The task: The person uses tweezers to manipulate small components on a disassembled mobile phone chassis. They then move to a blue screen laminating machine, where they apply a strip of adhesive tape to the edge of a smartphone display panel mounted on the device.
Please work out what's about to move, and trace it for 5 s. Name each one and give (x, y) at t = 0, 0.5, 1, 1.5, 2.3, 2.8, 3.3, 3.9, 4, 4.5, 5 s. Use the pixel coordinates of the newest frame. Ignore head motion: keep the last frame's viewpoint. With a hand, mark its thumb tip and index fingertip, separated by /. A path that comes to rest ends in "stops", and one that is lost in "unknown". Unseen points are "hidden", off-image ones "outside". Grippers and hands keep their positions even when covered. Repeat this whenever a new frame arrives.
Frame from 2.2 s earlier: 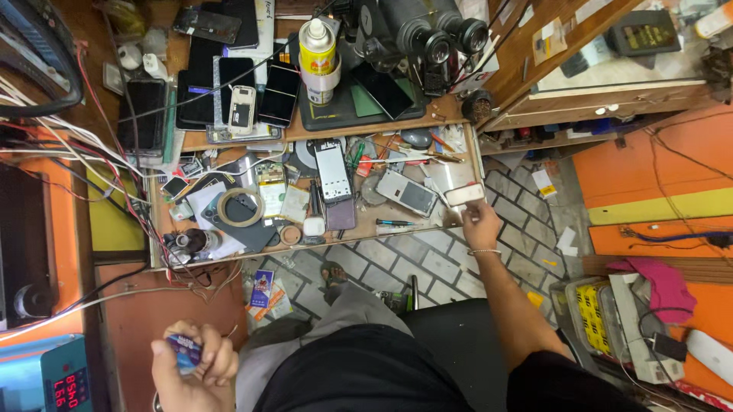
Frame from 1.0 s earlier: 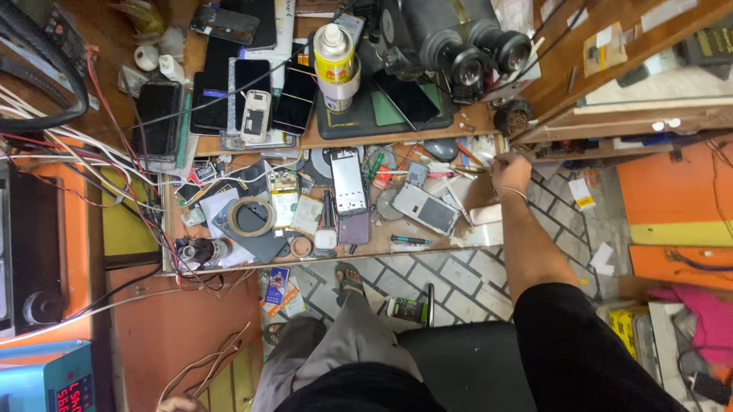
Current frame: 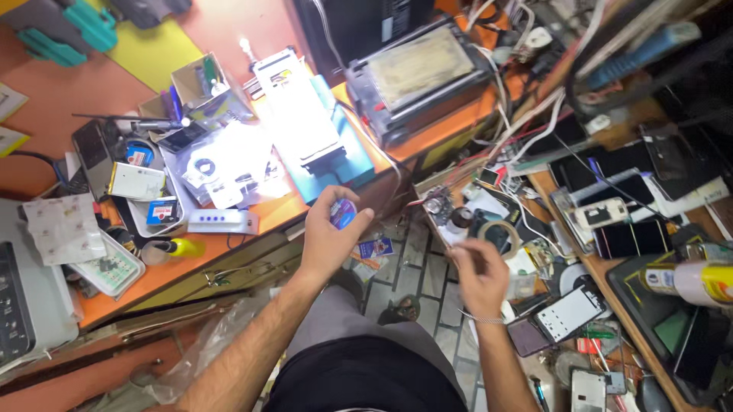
blue and purple wire spool: (342, 213) (297, 204) (242, 196) (237, 185) stops
thin metal blade tool: (447, 248) (354, 180) (302, 162) (300, 156) (307, 141) (305, 144) (301, 144) (303, 146) (304, 147) (302, 147) (318, 142)
left hand: (367, 214)/(354, 208) (321, 201)/(300, 189) (270, 176)/(242, 177) (270, 166)/(236, 170) (259, 170)/(235, 168) (261, 169)/(238, 159) (262, 171)/(240, 161) stops
right hand: (460, 251)/(460, 245) (368, 172)/(372, 156) (307, 153)/(310, 148) (309, 140)/(307, 137) (315, 137)/(314, 137) (313, 140)/(312, 137) (308, 141)/(306, 138) (309, 143)/(306, 139) (309, 143)/(307, 140) (309, 149)/(308, 142) (323, 138)/(322, 135)

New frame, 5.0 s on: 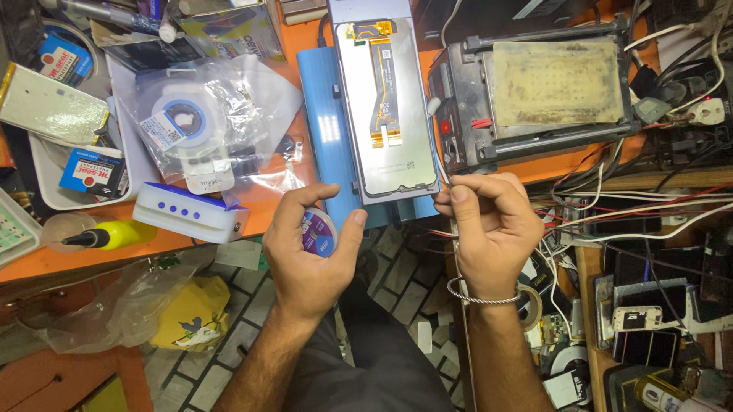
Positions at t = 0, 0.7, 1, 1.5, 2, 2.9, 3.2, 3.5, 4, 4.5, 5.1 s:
blue and purple wire spool: (317, 233) (315, 232) (316, 229) (321, 229) (330, 238) (350, 226) (351, 228) (347, 224) (349, 236) (339, 241) (339, 232)
thin metal blade tool: (447, 188) (442, 185) (440, 186) (431, 210) (407, 223) (420, 217) (412, 222) (427, 218) (405, 248) (428, 220) (421, 218)
left hand: (358, 213)/(332, 190) (355, 212)/(329, 189) (357, 211)/(329, 188) (363, 212)/(336, 186) (372, 229)/(353, 201) (385, 235)/(363, 187) (383, 236)/(366, 186) (377, 233)/(362, 183) (387, 243)/(387, 229) (380, 241)/(372, 236) (380, 230)/(370, 221)
right hand: (458, 186)/(457, 180) (454, 184)/(451, 179) (453, 186)/(451, 180) (437, 215)/(445, 206) (415, 234)/(421, 220) (427, 229)/(429, 218) (419, 230)/(420, 220) (435, 226)/(434, 218) (418, 247)/(419, 241) (436, 228)/(439, 219) (429, 228)/(434, 218)

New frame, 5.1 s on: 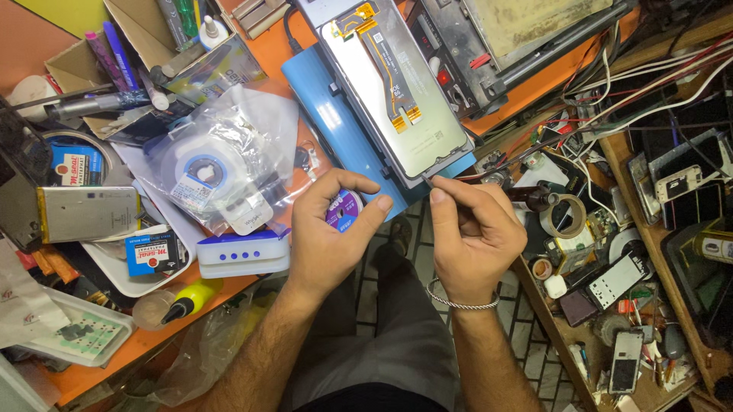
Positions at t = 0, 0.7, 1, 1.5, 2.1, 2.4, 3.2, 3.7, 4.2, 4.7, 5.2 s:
blue and purple wire spool: (342, 211) (341, 208) (341, 207) (341, 206) (341, 205) (340, 205) (343, 204) (353, 219) (335, 220) (323, 218) (327, 212)
thin metal blade tool: (427, 181) (425, 184) (425, 183) (426, 183) (428, 184) (423, 186) (417, 183) (457, 183) (458, 172) stops
left hand: (384, 202)/(373, 193) (382, 200)/(371, 192) (383, 199)/(372, 190) (382, 198)/(371, 190) (382, 198)/(375, 188) (381, 197)/(374, 186) (382, 196)/(373, 186) (400, 207)/(378, 194) (377, 209)/(354, 215) (359, 205)/(347, 203) (364, 197)/(352, 201)
right hand: (437, 190)/(441, 179) (433, 193)/(436, 184) (433, 193)/(435, 183) (433, 194)/(436, 184) (438, 194)/(441, 186) (432, 196)/(436, 185) (428, 193)/(430, 183) (465, 194)/(472, 179) (471, 181)/(474, 172) (457, 178)/(466, 171) (457, 172)/(464, 166)

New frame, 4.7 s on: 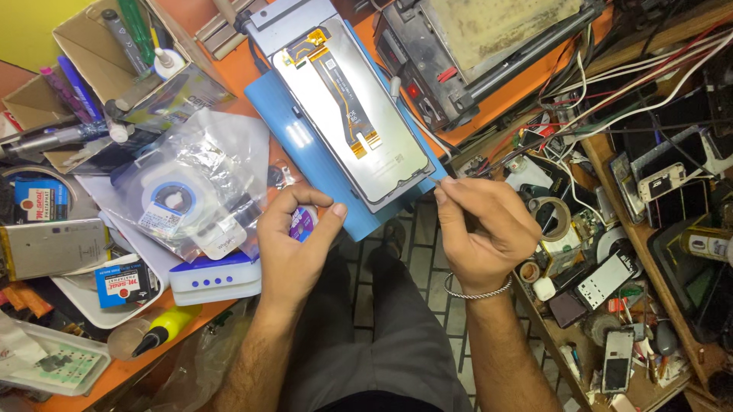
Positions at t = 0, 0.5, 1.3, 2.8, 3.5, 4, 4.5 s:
blue and purple wire spool: (301, 222) (305, 218) hidden outside (424, 398) outside (419, 327)
thin metal blade tool: (436, 181) (436, 180) (516, 66) hidden (534, 65) stops
left hand: (339, 210)/(328, 207) (344, 203)/(332, 206) (325, 295)/(321, 277) outside (307, 369)/(350, 400) (201, 339)/(167, 335) (216, 252)/(161, 291)
right hand: (440, 187)/(450, 180) (441, 181)/(448, 175) (533, 77)/(546, 60) outside (376, 379)/(384, 367) (357, 379)/(355, 374) (382, 292)/(384, 280)

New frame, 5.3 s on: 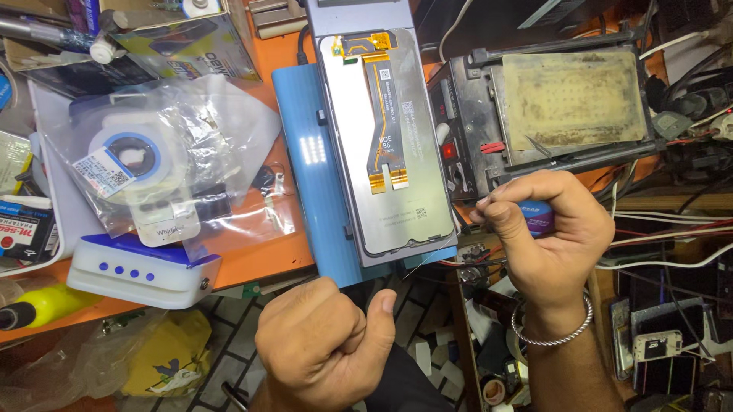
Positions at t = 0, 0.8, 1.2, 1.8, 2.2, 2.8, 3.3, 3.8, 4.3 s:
blue and purple wire spool: (535, 219) (528, 217) (525, 217) (530, 212) (525, 207) (527, 202) (524, 197) (525, 195) hidden
left hand: (388, 293)/(345, 344) (389, 292)/(348, 343) (384, 294)/(344, 345) (382, 299)/(336, 346) (381, 300)/(337, 349) (380, 301)/(338, 349) (381, 299)/(337, 351) (383, 305)/(339, 356) (358, 331)/(318, 381)
right hand: (491, 195)/(501, 200) (483, 194)/(495, 200) (483, 196)/(495, 201) (484, 191)/(497, 197) (477, 187)/(492, 195) (478, 183)/(493, 192) (477, 179)/(490, 188) (478, 179)/(492, 187) (498, 292)/(514, 281)

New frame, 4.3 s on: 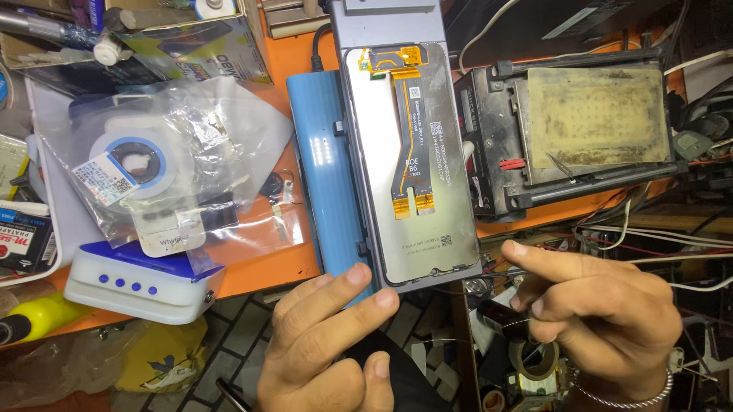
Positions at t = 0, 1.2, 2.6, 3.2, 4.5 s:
left hand: (379, 347)/(337, 398) (387, 318)/(372, 328) (398, 327)/(372, 340) (393, 325)/(368, 344) (412, 388)/(391, 402)
right hand: (528, 315)/(544, 303) (495, 291)/(506, 287) (477, 296)/(497, 285) (480, 296)/(498, 285) (510, 333)/(519, 322)

